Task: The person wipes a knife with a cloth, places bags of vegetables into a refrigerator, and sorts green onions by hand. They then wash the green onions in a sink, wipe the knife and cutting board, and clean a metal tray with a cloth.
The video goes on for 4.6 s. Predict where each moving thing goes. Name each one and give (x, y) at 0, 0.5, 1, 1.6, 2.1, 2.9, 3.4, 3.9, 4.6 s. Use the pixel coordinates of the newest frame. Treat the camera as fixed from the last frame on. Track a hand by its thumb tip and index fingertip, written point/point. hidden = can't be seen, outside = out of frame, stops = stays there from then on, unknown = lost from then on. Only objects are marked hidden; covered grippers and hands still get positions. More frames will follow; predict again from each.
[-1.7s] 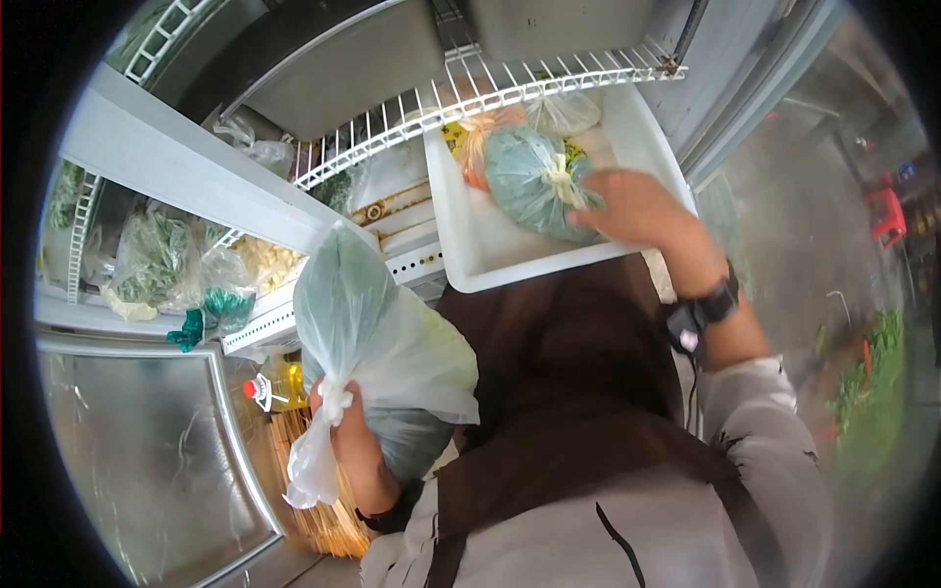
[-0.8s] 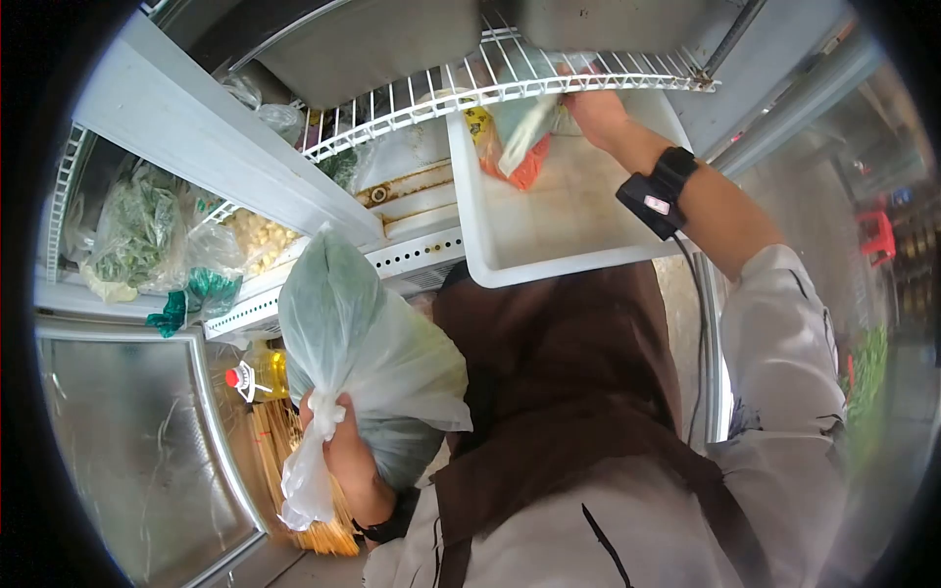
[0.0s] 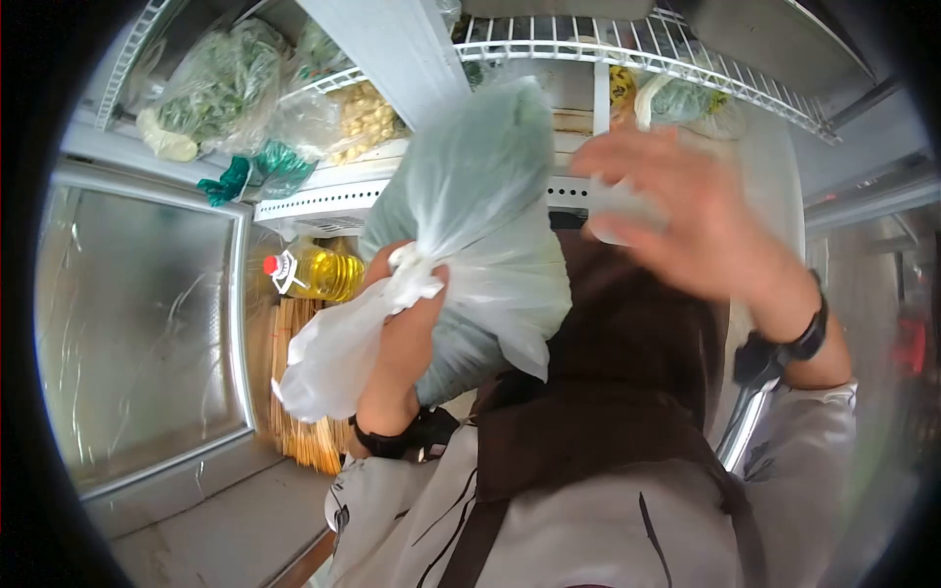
bag of greens with yellow label: (485, 162) (499, 176) (485, 179) (745, 187) (770, 186) (737, 191) (758, 231) stops
bag of greens with white knot: (456, 360) (471, 375) (490, 357) (471, 243) (430, 307) (395, 279) (428, 264) (618, 178) (656, 132)
white bag of pale cabbage: (507, 287) (520, 331) (566, 312) (523, 307) (529, 240) (469, 179) (501, 165) (777, 144) (858, 211)
left hand: (441, 274)/(427, 252) (472, 290)/(455, 254) (500, 279)/(495, 205) (387, 282)/(381, 268) (377, 214)/(373, 191) (308, 174)/(296, 157) (348, 132)/(344, 108) outside outside/(635, 6)
right hand: (608, 218)/(589, 157) (517, 290)/(501, 234) (555, 214)/(555, 192) (814, 179)/(815, 191) (825, 181)/(826, 189) (744, 189)/(746, 159) (668, 190)/(678, 114) (812, 107)/(795, 87) (898, 219)/(892, 199)

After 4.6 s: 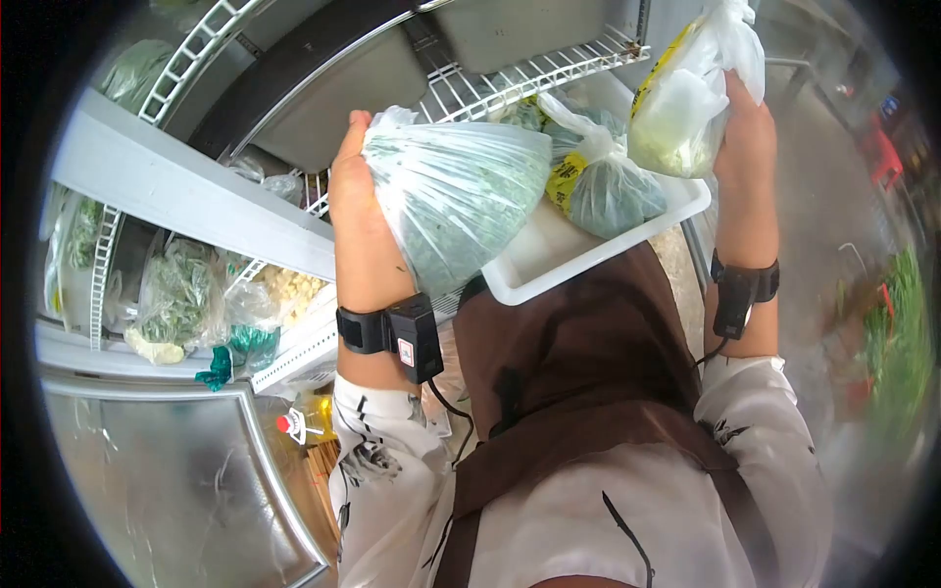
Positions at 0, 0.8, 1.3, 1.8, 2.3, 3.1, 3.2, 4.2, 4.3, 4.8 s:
bag of greens with yellow label: (606, 184) (606, 184) (606, 184) (606, 184) (606, 184) hidden hidden (637, 191) (648, 178) (662, 162)
bag of greens with white knot: (456, 191) (553, 227) (560, 229) (569, 229) (572, 254) (573, 283) (573, 287) (566, 250) (563, 246) (575, 249)
white bag of pale cabbage: (688, 103) (746, 158) (794, 247) (783, 239) (781, 246) (415, 56) (384, 58) (411, 74) stops
left hand: (350, 116)/(381, 113) (498, 135)/(491, 129) (497, 226)/(459, 162) (574, 267)/(558, 211) (577, 277)/(563, 237) (563, 274)/(541, 216) (565, 274)/(539, 223) (548, 272)/(530, 251) (536, 268)/(517, 249) (567, 286)/(568, 265)
right hand: (728, 72)/(715, 59) (799, 129)/(791, 106) (839, 235)/(842, 202) (816, 203)/(807, 163) (824, 215)/(817, 176) outside (375, 34)/outside (678, 157)/(676, 148) (701, 141)/(699, 135) (730, 129)/(712, 117)

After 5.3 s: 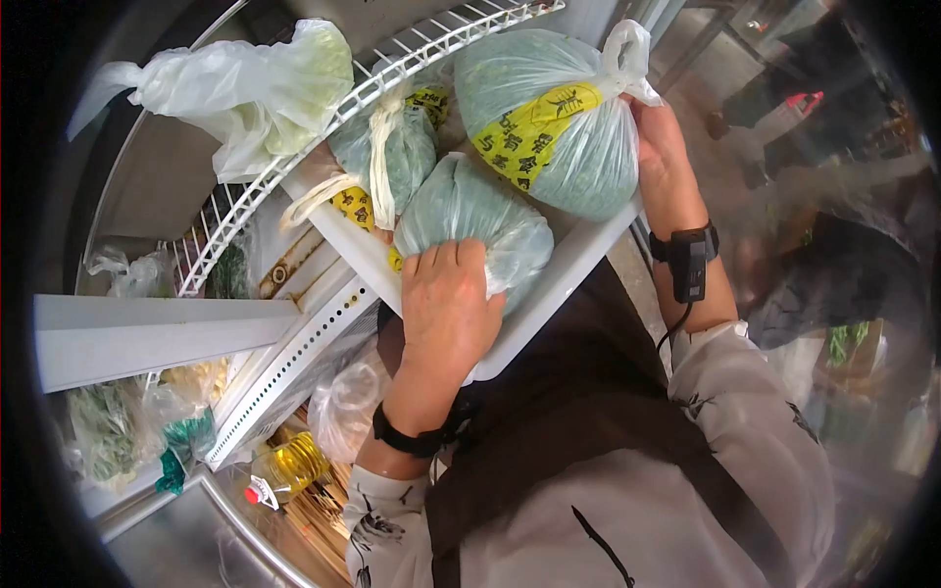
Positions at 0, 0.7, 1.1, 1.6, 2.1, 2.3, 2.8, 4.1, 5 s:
bag of greens with yellow label: (551, 125) (538, 147) (531, 154) (559, 158) (544, 147) (544, 160) (525, 156) (534, 160) (547, 162)
bag of greens with white knot: (473, 235) (471, 240) (500, 258) stops
left hand: (490, 290)/(478, 264) (516, 286)/(485, 259) (484, 205)/(477, 170) (542, 145)/(535, 116) (527, 140)/(533, 118) (525, 146)/(529, 122) (505, 143)/(514, 121) (504, 173)/(516, 155) (539, 111)/(536, 111)
right hand: (624, 79)/(604, 71) (606, 119)/(597, 115) (615, 138)/(599, 103) (609, 78)/(602, 76) (601, 149)/(589, 150) (578, 132)/(573, 115) (559, 152)/(553, 110) (565, 167)/(555, 152) (608, 104)/(585, 100)

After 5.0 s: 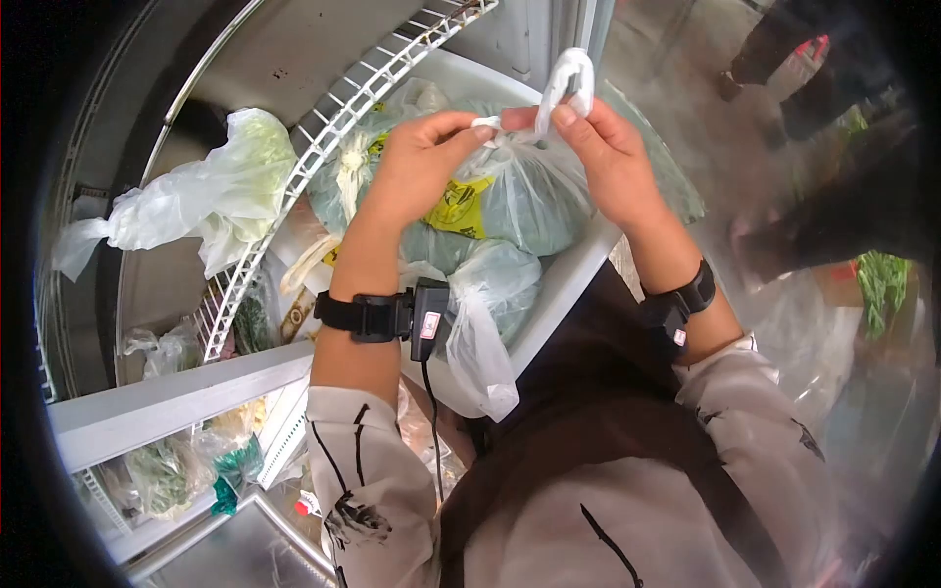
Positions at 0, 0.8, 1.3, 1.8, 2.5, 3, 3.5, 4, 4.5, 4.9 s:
white plastic bin: (556, 276) (556, 276) (556, 276) (556, 276) (556, 276) (556, 276) (556, 276) (556, 276) (460, 252) (439, 248)
bag of greens with cream knot: (348, 179) (348, 179) (348, 179) (348, 179) (348, 179) (348, 179) (348, 179) (348, 206) (406, 302) (370, 378)
bag of greens with yellow label: (507, 191) (523, 189) (490, 188) (515, 196) (463, 205) (489, 205) (481, 200) (427, 119) stops
bag of greens with white knot: (482, 287) (482, 287) (482, 287) (482, 287) (482, 287) (458, 290) (451, 294) (422, 304) (421, 333) hidden
left hand: (487, 138)/(488, 135) (527, 133)/(522, 129) (501, 148)/(499, 147) (475, 122)/(491, 105) (434, 293)/(406, 223) (451, 343)/(430, 326) (487, 351)/(460, 306) (481, 378)/(440, 325) (437, 379)/(360, 340) (440, 372)/(359, 334)
right hand: (549, 120)/(526, 120) (555, 140)/(542, 136) (545, 166)/(528, 150) (509, 112)/(490, 101) (499, 175)/(473, 149) (511, 173)/(487, 158) (504, 205)/(472, 175) (358, 196)/(354, 150) (477, 270)/(415, 202) (472, 383)/(409, 323)

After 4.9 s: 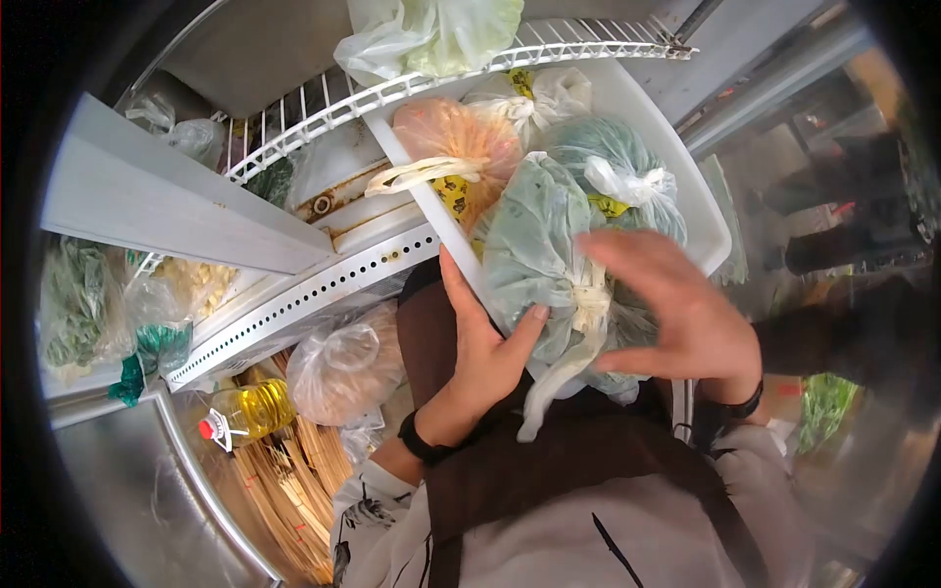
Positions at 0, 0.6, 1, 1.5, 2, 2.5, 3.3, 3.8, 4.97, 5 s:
white plastic bin: (551, 206) (571, 179) (556, 103) (600, 72) (600, 72) (600, 72) (578, 105) (581, 135) (529, 102) (533, 96)
bag of greens with cream knot: (559, 272) (461, 72) stops
white bag of pale cabbage: (434, 32) (434, 32) (434, 32) outside outside (616, 183) (698, 157) (587, 132) (546, 56) (546, 56)
left hand: (540, 314)/(454, 242) (491, 160)/(433, 116) (432, 173)/(413, 146) (464, 2)/outside outside (649, 225)/(660, 174) (566, 141)/(566, 134) (608, 223)/(623, 207) (456, 288)/(449, 283) (451, 289)/(445, 284)
right hand: (621, 324)/(608, 240) (620, 233)/(638, 170) (555, 116)/(579, 79) (579, 110)/(601, 76) (592, 135)/(621, 88) (590, 220)/(592, 177) (714, 161)/(729, 144) (633, 138)/(641, 105) (527, 155)/(537, 155) (526, 145)/(536, 147)

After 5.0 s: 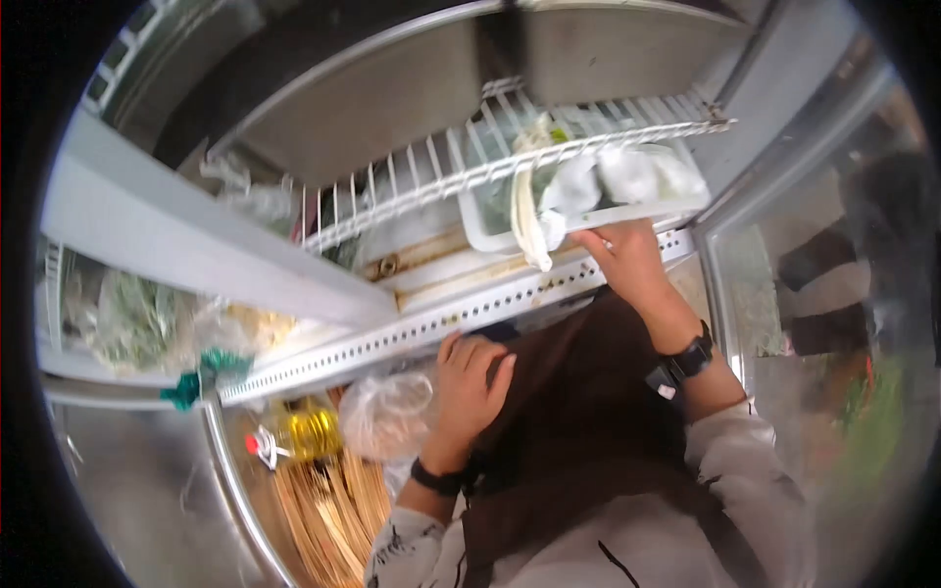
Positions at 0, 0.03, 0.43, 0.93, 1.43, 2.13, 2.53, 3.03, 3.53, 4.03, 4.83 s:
white plastic bin: (581, 184) (584, 178) (587, 153) (576, 158) stops
left hand: (507, 359)/(501, 355) (503, 359)/(497, 355) (376, 345)/(315, 346) (308, 244)/(221, 294) (315, 239)/(225, 292) (325, 260)/(232, 290) (567, 585)/(545, 556) outside unknown
right hand: (577, 239)/(587, 237) (577, 229)/(587, 229) (586, 204)/(594, 199) (634, 293)/(640, 262) (615, 298)/(620, 262) (608, 313)/(616, 280) (637, 433)/(642, 402) (662, 587)/(664, 537) outside/(727, 585) unknown

